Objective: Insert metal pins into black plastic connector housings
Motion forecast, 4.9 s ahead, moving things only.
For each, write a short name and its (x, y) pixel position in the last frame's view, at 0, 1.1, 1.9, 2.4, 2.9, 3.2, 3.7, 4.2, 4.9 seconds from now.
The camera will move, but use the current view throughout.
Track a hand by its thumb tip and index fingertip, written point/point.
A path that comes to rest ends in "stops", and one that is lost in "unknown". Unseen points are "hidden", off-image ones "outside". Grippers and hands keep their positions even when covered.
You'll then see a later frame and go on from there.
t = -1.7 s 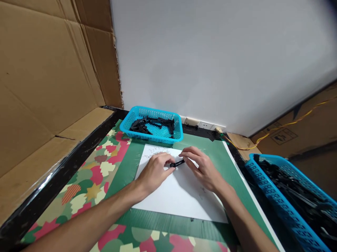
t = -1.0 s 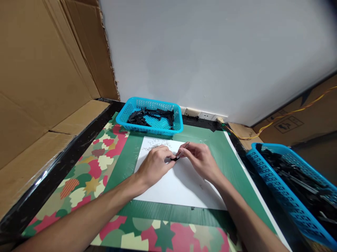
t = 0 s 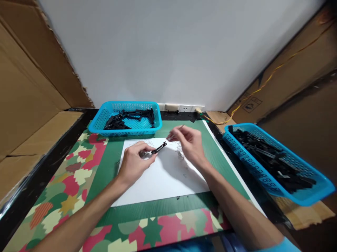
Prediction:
black plastic connector housing: (157, 149) (157, 152) (141, 138) (130, 137) (131, 136) (133, 138) (158, 155) stops
thin metal pick tool: (175, 133) (171, 140) (177, 141) hidden hidden hidden hidden hidden (165, 147)
left hand: (156, 153)/(155, 152) (158, 155)/(159, 151) (139, 136)/(139, 133) (134, 134)/(135, 133) (135, 136)/(135, 133) (138, 138)/(138, 135) (158, 158)/(161, 153) (161, 161)/(162, 155) (161, 160)/(162, 156)
right hand: (174, 132)/(170, 138) (170, 142)/(170, 144) (173, 143)/(174, 146) (166, 145)/(168, 147) (155, 145)/(153, 147) (153, 138)/(156, 141) (165, 141)/(168, 146) (166, 146)/(166, 149) (167, 147)/(165, 149)

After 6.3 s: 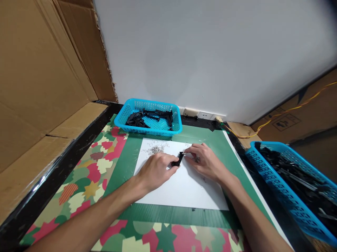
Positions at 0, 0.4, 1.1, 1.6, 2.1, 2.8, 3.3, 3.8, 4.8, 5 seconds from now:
thin metal pick tool: (188, 153) (188, 151) (189, 147) (190, 146) (193, 145) (188, 152) (188, 158) (189, 153) (190, 145) (191, 145)
right hand: (188, 155)/(184, 156) (194, 145)/(191, 148) (188, 144)/(188, 149) (187, 144)/(189, 150) (193, 141)/(192, 147) (187, 153)/(190, 160) (188, 155)/(191, 164) (191, 154)/(186, 157) (190, 141)/(185, 145) (190, 141)/(185, 146)

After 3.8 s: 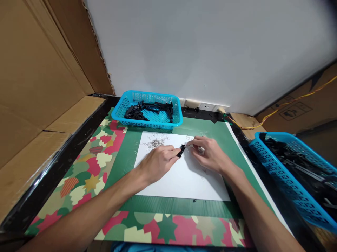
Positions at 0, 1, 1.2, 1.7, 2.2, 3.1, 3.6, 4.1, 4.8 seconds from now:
black plastic connector housing: (180, 152) (179, 151) (179, 151) (180, 151) (180, 149) (201, 132) (316, 147) hidden hidden
thin metal pick tool: (190, 146) (191, 137) (191, 137) (192, 137) (194, 136) (221, 144) hidden hidden hidden
left hand: (177, 156)/(182, 155) (178, 156)/(183, 155) (178, 155)/(184, 154) (179, 155)/(183, 156) (178, 153)/(184, 149) (170, 142)/(172, 132) (147, 110)/(151, 110) (158, 109)/(157, 107) (165, 100)/(163, 104)
right hand: (191, 147)/(186, 149) (190, 133)/(185, 138) (190, 133)/(185, 138) (190, 132)/(185, 139) (194, 130)/(186, 138) (214, 139)/(210, 137) (324, 154)/(324, 152) unknown

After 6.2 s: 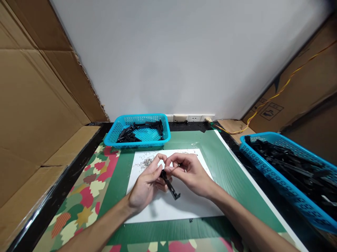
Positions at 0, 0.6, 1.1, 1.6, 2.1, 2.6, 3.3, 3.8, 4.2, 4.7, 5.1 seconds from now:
black plastic connector housing: (170, 185) (169, 186) (171, 185) (172, 183) (172, 173) (169, 165) (170, 165) (169, 170) (166, 171) stops
left hand: (164, 163)/(166, 164) (165, 165)/(166, 166) (166, 167)/(165, 167) (165, 166)/(164, 164) (163, 161)/(162, 161) (163, 160)/(164, 163) (167, 170)/(167, 165) (168, 173)/(171, 172) (167, 173)/(171, 171) (167, 174)/(174, 175) (167, 174)/(172, 176)
right hand: (165, 168)/(166, 170) (164, 172)/(166, 172) (165, 172)/(166, 174) (166, 173)/(164, 174) (174, 168)/(174, 165) (178, 162)/(175, 167) (182, 157)/(175, 162) (174, 156)/(176, 160) (168, 162)/(173, 165) (167, 164)/(173, 167) (168, 165)/(172, 168)

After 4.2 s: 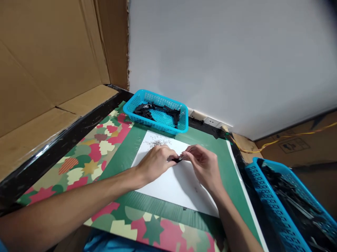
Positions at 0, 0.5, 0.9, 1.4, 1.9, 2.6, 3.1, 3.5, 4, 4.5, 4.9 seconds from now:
black plastic connector housing: (175, 159) (174, 161) (174, 160) (175, 161) (175, 160) (181, 151) (178, 148) (180, 145) (182, 155) (178, 147) (180, 148)
left hand: (175, 161)/(180, 161) (175, 162)/(181, 165) (175, 162)/(179, 166) (175, 162)/(179, 165) (175, 161)/(179, 164) (179, 152)/(179, 149) (178, 150)/(177, 147) (181, 152)/(178, 150) (186, 157)/(185, 163) (182, 151)/(179, 154) (182, 153)/(181, 156)
right hand: (183, 152)/(185, 157) (182, 153)/(185, 158) (182, 154)/(183, 159) (183, 154)/(184, 158) (184, 154)/(186, 159) (196, 155)/(195, 157) (204, 149)/(203, 153) (201, 152)/(196, 152) (188, 159)/(187, 157) (188, 155)/(185, 157) (184, 160)/(178, 156)

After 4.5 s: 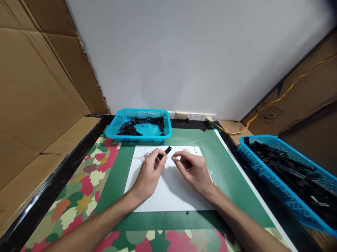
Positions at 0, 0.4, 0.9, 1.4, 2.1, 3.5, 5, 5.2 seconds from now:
black plastic connector housing: (164, 153) (166, 154) (163, 152) (145, 140) (142, 138) (165, 151) (170, 164) (170, 164)
left hand: (167, 156)/(167, 160) (168, 159)/(169, 162) (164, 155)/(166, 156) (143, 140)/(144, 139) (144, 140)/(151, 144) (168, 157)/(170, 161) (175, 168)/(173, 160) (175, 168)/(174, 160)
right hand: (175, 158)/(173, 161) (174, 164)/(168, 162) (184, 159)/(179, 161) (187, 156)/(190, 161) (163, 152)/(162, 153) (173, 153)/(174, 158) (175, 156)/(177, 161) (175, 157)/(177, 163)

